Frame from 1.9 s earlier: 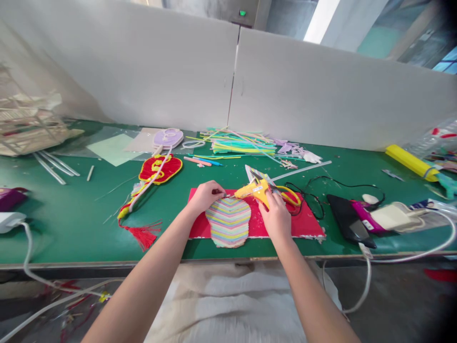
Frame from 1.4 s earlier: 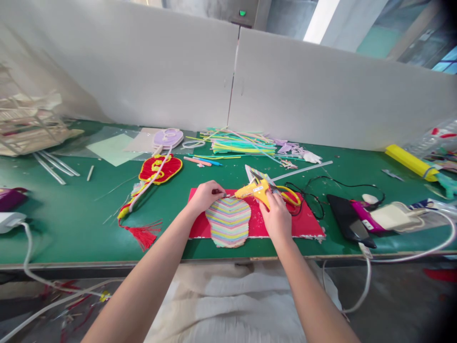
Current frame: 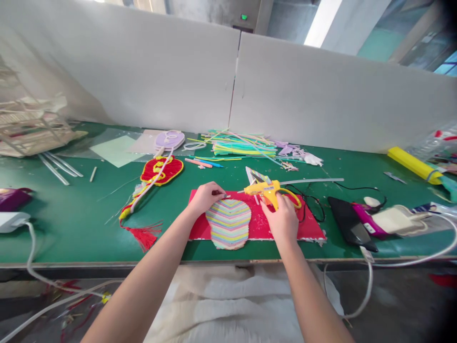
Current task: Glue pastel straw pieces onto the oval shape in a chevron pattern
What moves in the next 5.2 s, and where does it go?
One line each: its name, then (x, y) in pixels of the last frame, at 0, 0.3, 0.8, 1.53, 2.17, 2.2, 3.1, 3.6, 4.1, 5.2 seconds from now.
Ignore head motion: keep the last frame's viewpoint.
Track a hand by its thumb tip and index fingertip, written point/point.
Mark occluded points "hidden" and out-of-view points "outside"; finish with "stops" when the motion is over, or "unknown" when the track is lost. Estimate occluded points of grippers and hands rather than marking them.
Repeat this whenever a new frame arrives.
yellow hot glue gun: (265, 189) (282, 189) (285, 193) stops
left hand: (224, 195)/(226, 196) (227, 195)/(229, 197) (227, 195)/(229, 199) (227, 195)/(230, 198) (228, 196)/(229, 199) (228, 196)/(229, 199) (230, 198)/(224, 193) (231, 193)/(228, 193) stops
right hand: (265, 200)/(274, 192) (278, 198)/(287, 195) (247, 188)/(243, 190) (234, 198)/(233, 200) (233, 199)/(232, 201) (233, 199)/(232, 201) (234, 193)/(234, 196) stops

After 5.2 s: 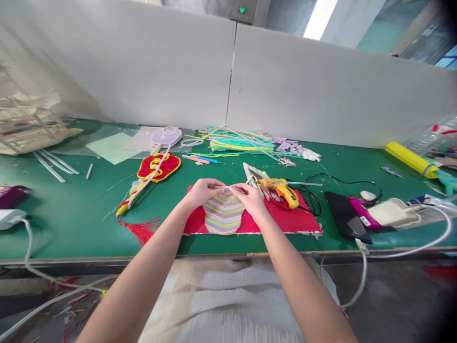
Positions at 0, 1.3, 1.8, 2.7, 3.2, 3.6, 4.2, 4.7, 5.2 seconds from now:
pastel chevron-striped oval: (224, 212) (225, 203) (230, 182) (225, 178) (223, 179) (219, 180) (224, 181) (226, 186) (226, 187)
left hand: (230, 191)/(227, 189) (224, 188)/(220, 182) (220, 179)/(221, 179) (214, 173)/(216, 174) (197, 159)/(216, 169) (213, 173)/(213, 169) (216, 174)/(215, 170) (218, 177)/(219, 173) (219, 178)/(222, 175)
right hand: (231, 188)/(230, 189) (231, 187)/(231, 182) (241, 180)/(240, 175) (238, 181)/(239, 177) (237, 182)/(238, 180) (258, 177)/(252, 173) (273, 162)/(276, 148) (240, 166)/(236, 169) (236, 165)/(235, 166)

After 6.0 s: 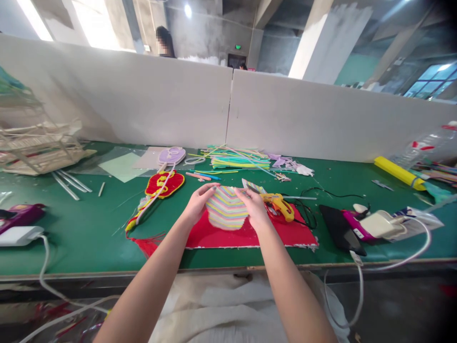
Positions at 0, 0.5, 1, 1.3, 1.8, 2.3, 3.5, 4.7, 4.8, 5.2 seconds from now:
yellow hot glue gun: (278, 203) (278, 203) (278, 203) (278, 203) (278, 203) (274, 201) (292, 189) stops
pastel chevron-striped oval: (227, 208) (227, 224) (226, 226) (226, 227) (226, 227) (226, 227) (229, 225) stops
yellow-handled scissors: hidden hidden hidden hidden hidden hidden (281, 202) (294, 205) stops
left hand: (217, 189)/(220, 186) (218, 188)/(226, 198) (227, 204)/(226, 205) (228, 204)/(226, 205) (227, 204)/(226, 206) (226, 200)/(225, 203) (225, 208)/(228, 198) (225, 208)/(228, 200) stops
right hand: (235, 190)/(234, 191) (231, 200)/(230, 202) (233, 203)/(229, 204) (232, 204)/(229, 205) (236, 202)/(232, 202) (282, 214)/(285, 212) (274, 205)/(276, 204) (236, 168)/(233, 170) (233, 168)/(230, 169) (225, 167)/(223, 165)

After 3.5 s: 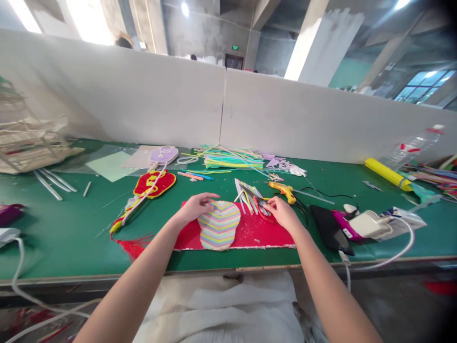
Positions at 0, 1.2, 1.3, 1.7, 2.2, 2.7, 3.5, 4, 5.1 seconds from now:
short mint-green straw piece: hidden hidden hidden hidden hidden (221, 159) (224, 195) (227, 201) (226, 202)
yellow-handled scissors: (272, 203) (286, 206) stops
left hand: (215, 209)/(219, 198) (216, 208)/(219, 200) (215, 209)/(219, 201) (215, 210)/(219, 204) (215, 210)/(219, 204) (215, 210)/(219, 204) (220, 201)/(221, 193) (223, 203)/(223, 203) (224, 203)/(223, 202)
right hand: (266, 206)/(268, 205) (229, 168)/(226, 170) (226, 168)/(223, 169) (218, 167)/(217, 165) (218, 162)/(215, 164) (218, 159)/(219, 160) (230, 200)/(227, 200) (230, 202)/(231, 203) (231, 202)/(231, 204)

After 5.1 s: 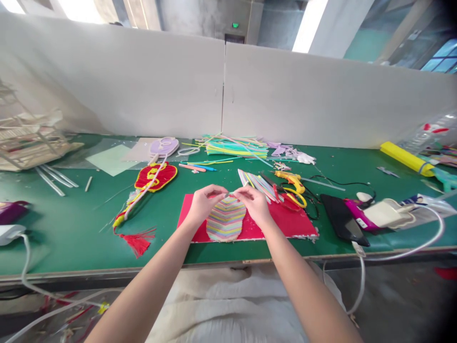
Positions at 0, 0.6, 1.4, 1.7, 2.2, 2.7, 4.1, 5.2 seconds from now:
left hand: (227, 195)/(226, 194) (226, 196)/(225, 196) (224, 192)/(226, 193) (222, 202)/(218, 199) (226, 201)/(224, 193) stops

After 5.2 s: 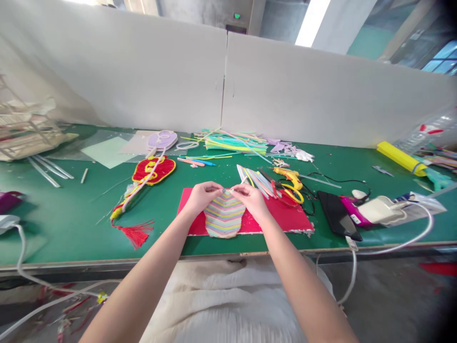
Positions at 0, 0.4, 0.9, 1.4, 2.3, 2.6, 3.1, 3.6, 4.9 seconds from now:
yellow hot glue gun: (289, 175) (288, 174) (290, 170) (256, 167) (251, 184) (253, 182) (245, 185) stops
left hand: (225, 190)/(222, 191) (224, 191)/(222, 192) (224, 192)/(221, 193) (222, 193)/(221, 195) (219, 193)/(221, 194) (217, 189)/(218, 190) (211, 189)/(214, 187) (216, 193)/(215, 194) (216, 193)/(215, 195)
right hand: (230, 192)/(230, 190) (292, 177)/(292, 179) (295, 172)/(296, 177) (253, 180)/(263, 170) (250, 195)/(258, 186) (253, 194)/(261, 185) (249, 197)/(255, 186) stops

